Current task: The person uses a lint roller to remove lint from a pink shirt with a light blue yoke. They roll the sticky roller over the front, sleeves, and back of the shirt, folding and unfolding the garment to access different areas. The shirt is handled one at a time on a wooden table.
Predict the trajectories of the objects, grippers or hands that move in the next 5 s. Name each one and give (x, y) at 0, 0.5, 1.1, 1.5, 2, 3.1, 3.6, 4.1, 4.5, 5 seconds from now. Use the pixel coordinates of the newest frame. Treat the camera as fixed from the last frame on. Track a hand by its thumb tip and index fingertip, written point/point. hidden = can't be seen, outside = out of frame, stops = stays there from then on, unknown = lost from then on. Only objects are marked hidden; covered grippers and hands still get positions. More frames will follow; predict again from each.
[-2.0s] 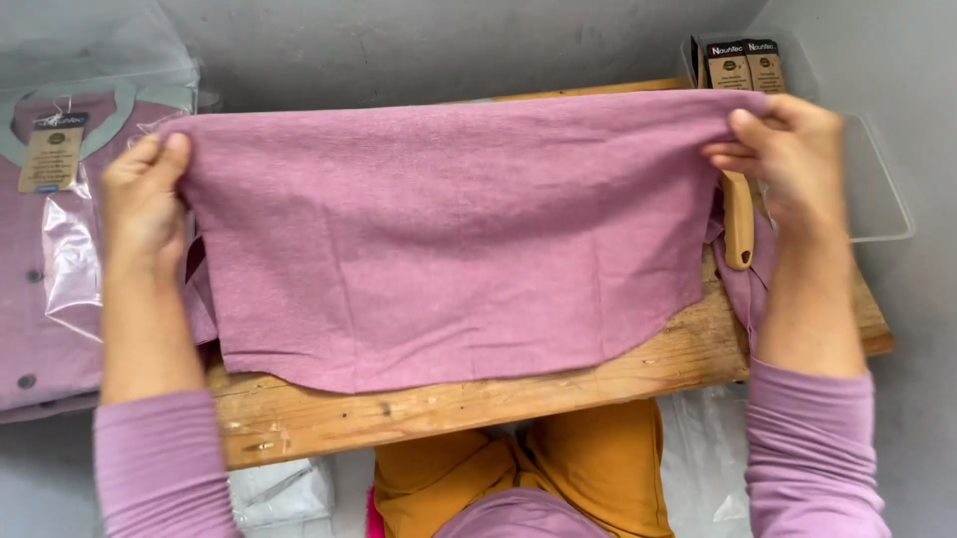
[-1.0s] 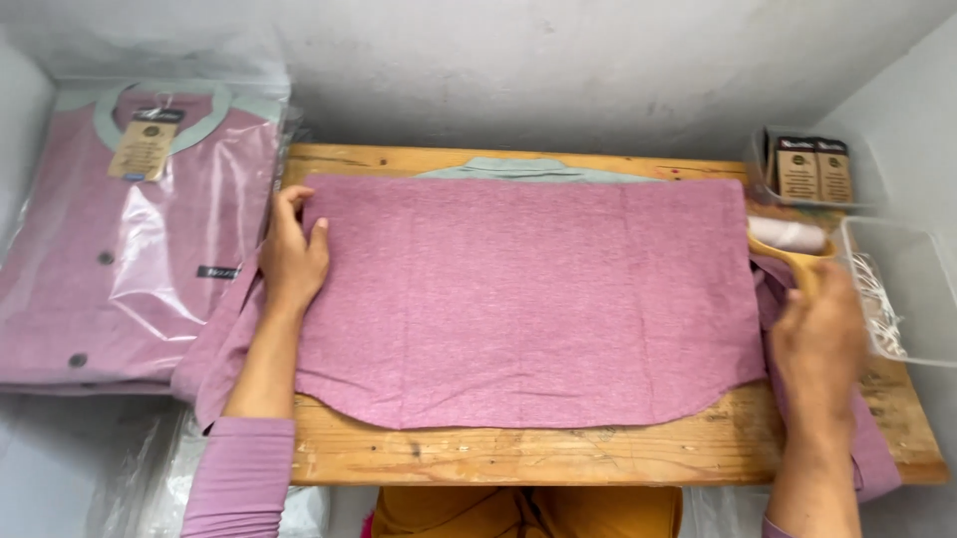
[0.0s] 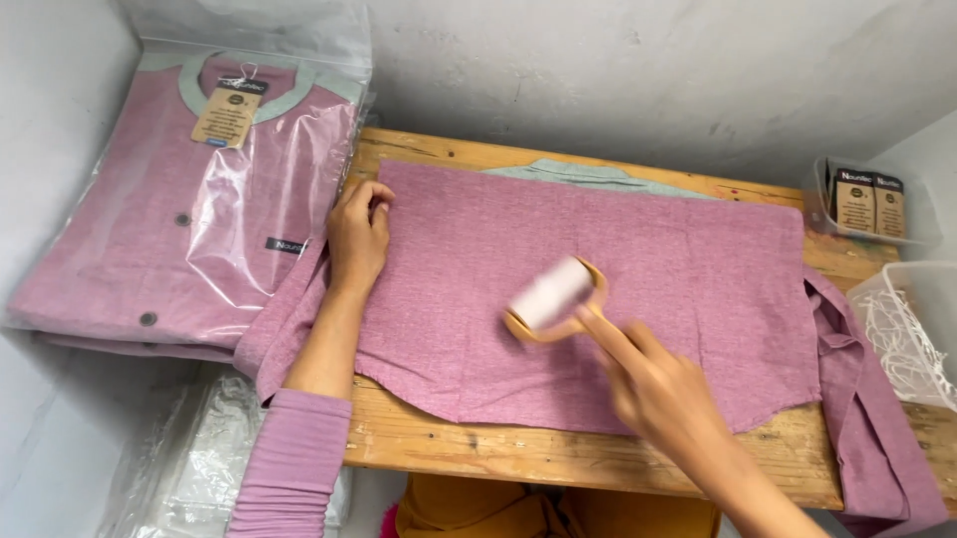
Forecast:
yellow-handled lint roller: (568, 309) (526, 186) (698, 338) (649, 236) (742, 309) (760, 231) (640, 302) (603, 264) (436, 195) (568, 335)
left hand: (386, 205)/(390, 193) (396, 212)/(404, 188) (394, 211)/(404, 185) (393, 212)/(401, 186) (395, 214)/(405, 187) (397, 214)/(406, 187) (376, 204)/(372, 168) (373, 207)/(370, 165) (337, 181)/(340, 160) (385, 204)/(367, 163)
right hand: (603, 360)/(575, 323) (549, 223)/(537, 194) (731, 390)/(717, 341) (672, 280)/(667, 242) (762, 354)/(759, 316) (771, 264)/(775, 234) (685, 341)/(664, 305) (636, 309)/(614, 269) (465, 230)/(446, 196) (617, 379)/(585, 336)

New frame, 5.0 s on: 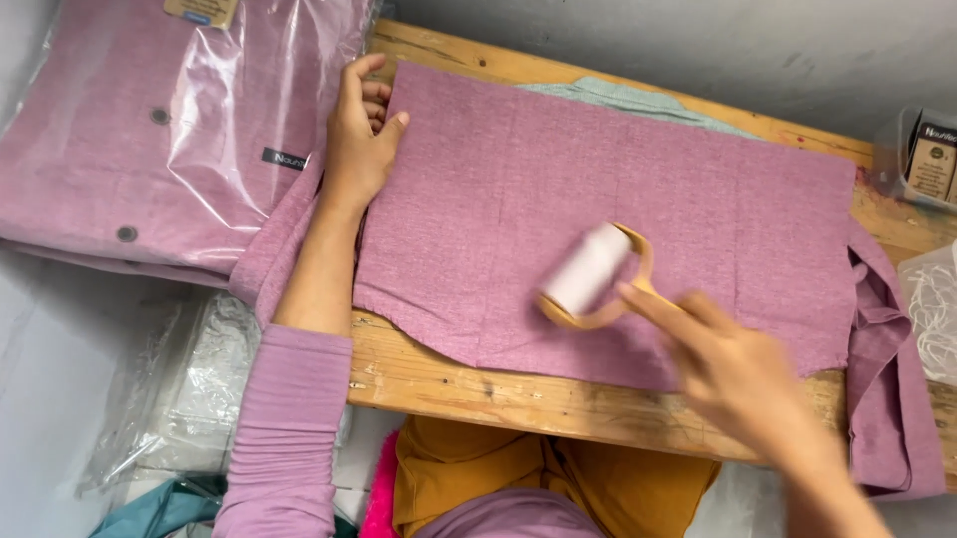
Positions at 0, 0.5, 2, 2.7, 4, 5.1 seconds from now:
yellow-handled lint roller: (606, 285) (426, 227) (575, 300) (726, 223) (826, 283) (869, 393)
left hand: (404, 115)/(386, 60) (398, 104)/(383, 62) (412, 130)/(425, 86) stops
right hand: (660, 339)/(629, 289) (475, 263)/(445, 237) (632, 321)/(599, 311) (752, 276)/(743, 226) (820, 339)/(835, 291) (880, 457)/(883, 405)

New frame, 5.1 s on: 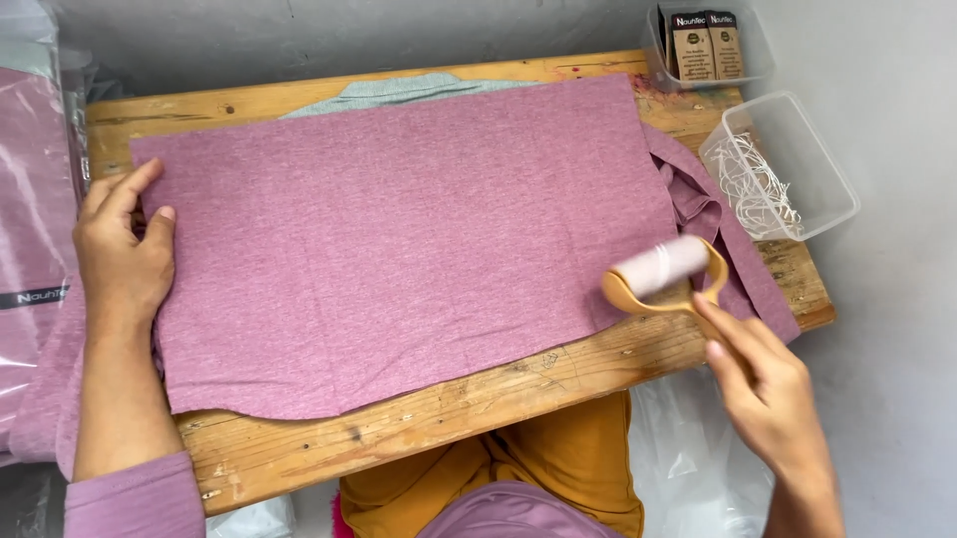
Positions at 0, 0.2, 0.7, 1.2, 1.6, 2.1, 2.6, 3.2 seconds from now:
pink shirt with light blue yoke: (404, 242) (404, 242) (404, 242) (480, 251) (485, 269) (480, 268) (512, 370) (557, 377)
yellow-handled lint roller: (674, 288) (556, 182) (596, 275) (799, 70) (752, 74) (772, 79) stops
left hand: (163, 208)/(155, 160) (163, 208)/(153, 159) (159, 208)/(153, 162) (185, 293)/(231, 275) (235, 349)/(265, 314) (274, 194)/(253, 174) (287, 425)/(269, 395) (565, 128)/(593, 138)
right hand: (702, 342)/(689, 294) (580, 227)/(566, 180) (619, 333)/(611, 284) (796, 127)/(807, 71) (753, 116)/(782, 61) (678, 192)/(700, 153) (667, 273)/(666, 260) (761, 358)/(724, 312)

